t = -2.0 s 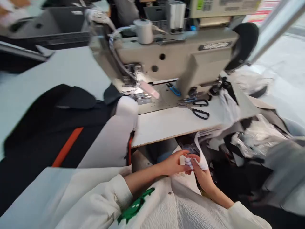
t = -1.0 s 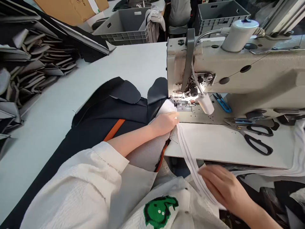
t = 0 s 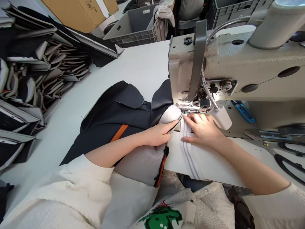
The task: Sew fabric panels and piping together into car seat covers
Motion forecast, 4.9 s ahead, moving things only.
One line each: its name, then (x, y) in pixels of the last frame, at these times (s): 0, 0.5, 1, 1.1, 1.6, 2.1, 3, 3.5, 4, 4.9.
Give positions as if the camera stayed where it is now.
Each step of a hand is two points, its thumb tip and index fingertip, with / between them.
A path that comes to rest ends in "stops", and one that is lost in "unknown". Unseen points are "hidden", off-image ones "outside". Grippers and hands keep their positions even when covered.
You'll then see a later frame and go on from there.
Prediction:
black and gray car seat cover with orange stripe: (125, 134) (125, 136) (125, 136) (125, 135) (125, 136) (125, 134) (120, 149) (126, 150) (125, 144) (130, 136)
left hand: (169, 134)/(179, 120) (176, 138)/(181, 121) (175, 138)/(181, 120) (174, 138)/(181, 120) (175, 138)/(182, 119) (175, 136)/(182, 117) (157, 168)/(167, 147) (175, 168)/(181, 147) (170, 152)/(179, 137) (178, 137)/(182, 125)
right hand: (182, 137)/(184, 117) (188, 128)/(186, 121) (192, 124)/(187, 124) (192, 124)/(187, 122) (190, 125)/(185, 122) (187, 121)/(181, 115) (183, 130)/(193, 134) (186, 132)/(193, 139) (187, 123)/(185, 117) (189, 122)/(186, 118)

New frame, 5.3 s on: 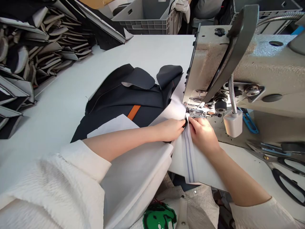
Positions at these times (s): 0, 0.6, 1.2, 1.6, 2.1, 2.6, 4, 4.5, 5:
black and gray car seat cover with orange stripe: (132, 124) (131, 126) (131, 126) (133, 123) (131, 125) (132, 121) (75, 116) (129, 97) (130, 111)
white striped fabric tape: (189, 154) (190, 155) (190, 153) (192, 152) (184, 162) (203, 175) (188, 132) stops
left hand: (183, 128)/(184, 130) (179, 127)/(185, 126) (182, 125)/(179, 132) (184, 117)/(180, 123) (158, 122)/(164, 116) (158, 121)/(161, 112) (65, 24)/(70, 52) (156, 59)/(157, 64) (154, 121)/(164, 97)
right hand: (192, 124)/(187, 118) (192, 126)/(190, 122) (189, 129)/(185, 121) (192, 123)/(187, 115) (195, 204)/(193, 199) outside (157, 105)/(157, 106) (174, 127)/(172, 129) (170, 127)/(168, 131)

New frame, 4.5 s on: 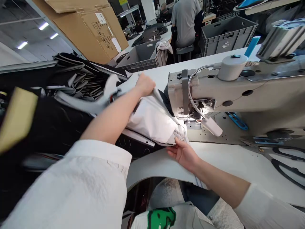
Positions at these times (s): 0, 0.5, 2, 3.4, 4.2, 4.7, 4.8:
black and gray car seat cover with orange stripe: (136, 121) (138, 131) (141, 147) (141, 145) (145, 145) (148, 140) (148, 141)
white striped fabric tape: (187, 140) (187, 140) (195, 159) (194, 161) (194, 159) (197, 158) (198, 159)
left hand: (151, 90)/(152, 93) (155, 134)/(158, 116) (178, 151)/(185, 134) (177, 147)/(185, 132) (180, 146)/(182, 144) (182, 135)/(181, 139) (182, 139)/(183, 139)
right hand: (173, 137)/(172, 139) (169, 138)/(169, 142) (191, 134)/(188, 131) (187, 133)/(183, 129) (187, 134)/(182, 130) (188, 133)/(185, 127) (188, 134)/(185, 128)

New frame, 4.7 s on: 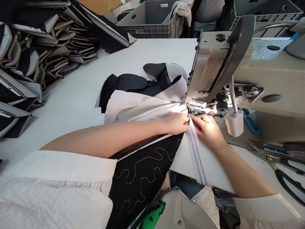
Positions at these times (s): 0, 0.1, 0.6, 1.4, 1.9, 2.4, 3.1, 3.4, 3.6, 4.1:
black and gray car seat cover with orange stripe: (145, 124) (146, 125) (141, 127) (146, 120) (137, 134) (147, 117) (149, 129) (152, 127) (151, 124) (150, 131)
white striped fabric tape: (196, 153) (197, 154) (196, 153) (195, 151) (193, 146) (195, 155) (195, 155) (195, 153) (195, 155) (196, 159)
left hand: (186, 126)/(185, 130) (186, 131)/(185, 131) (183, 132)/(188, 125) (187, 123)/(188, 127) (161, 143)/(164, 139) (181, 138)/(186, 133) (185, 135)/(191, 130) (188, 129)/(191, 124) (189, 123)/(188, 125) (188, 130)/(188, 123)
right hand: (192, 124)/(190, 118) (193, 126)/(190, 119) (194, 128)/(190, 124) (196, 123)/(191, 118) (172, 154)/(162, 148) (198, 127)/(193, 120) (192, 127)/(187, 120) (195, 126)/(189, 120) (195, 125)/(192, 123) (192, 123)/(193, 122)

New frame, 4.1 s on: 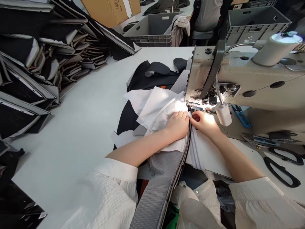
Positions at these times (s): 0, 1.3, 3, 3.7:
black and gray car seat cover with orange stripe: (155, 126) (156, 118) (131, 133) (128, 124)
white striped fabric tape: (195, 149) (194, 148) (173, 147) (172, 145)
black-handled scissors: (272, 157) (272, 157) (272, 157) (194, 139)
left hand: (188, 123)/(187, 119) (184, 117)/(184, 118) (161, 127)/(158, 122) (166, 107)/(165, 107)
right hand: (191, 119)/(192, 118) (191, 117)/(188, 114) (234, 151)/(223, 143) (200, 145)/(195, 133)

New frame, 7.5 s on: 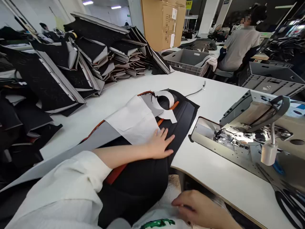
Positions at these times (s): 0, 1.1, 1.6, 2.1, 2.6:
black and gray car seat cover with orange stripe: (138, 137) (141, 128) (145, 127) (141, 134) (141, 135)
left hand: (173, 149)/(174, 134) (174, 150)/(180, 135) (176, 137)/(179, 127) (180, 137)/(180, 127) (178, 132)/(181, 131)
right hand: (181, 205)/(173, 204) (171, 100)/(168, 105) (168, 104)/(170, 100) (172, 110)/(177, 106) (179, 121)/(180, 115)

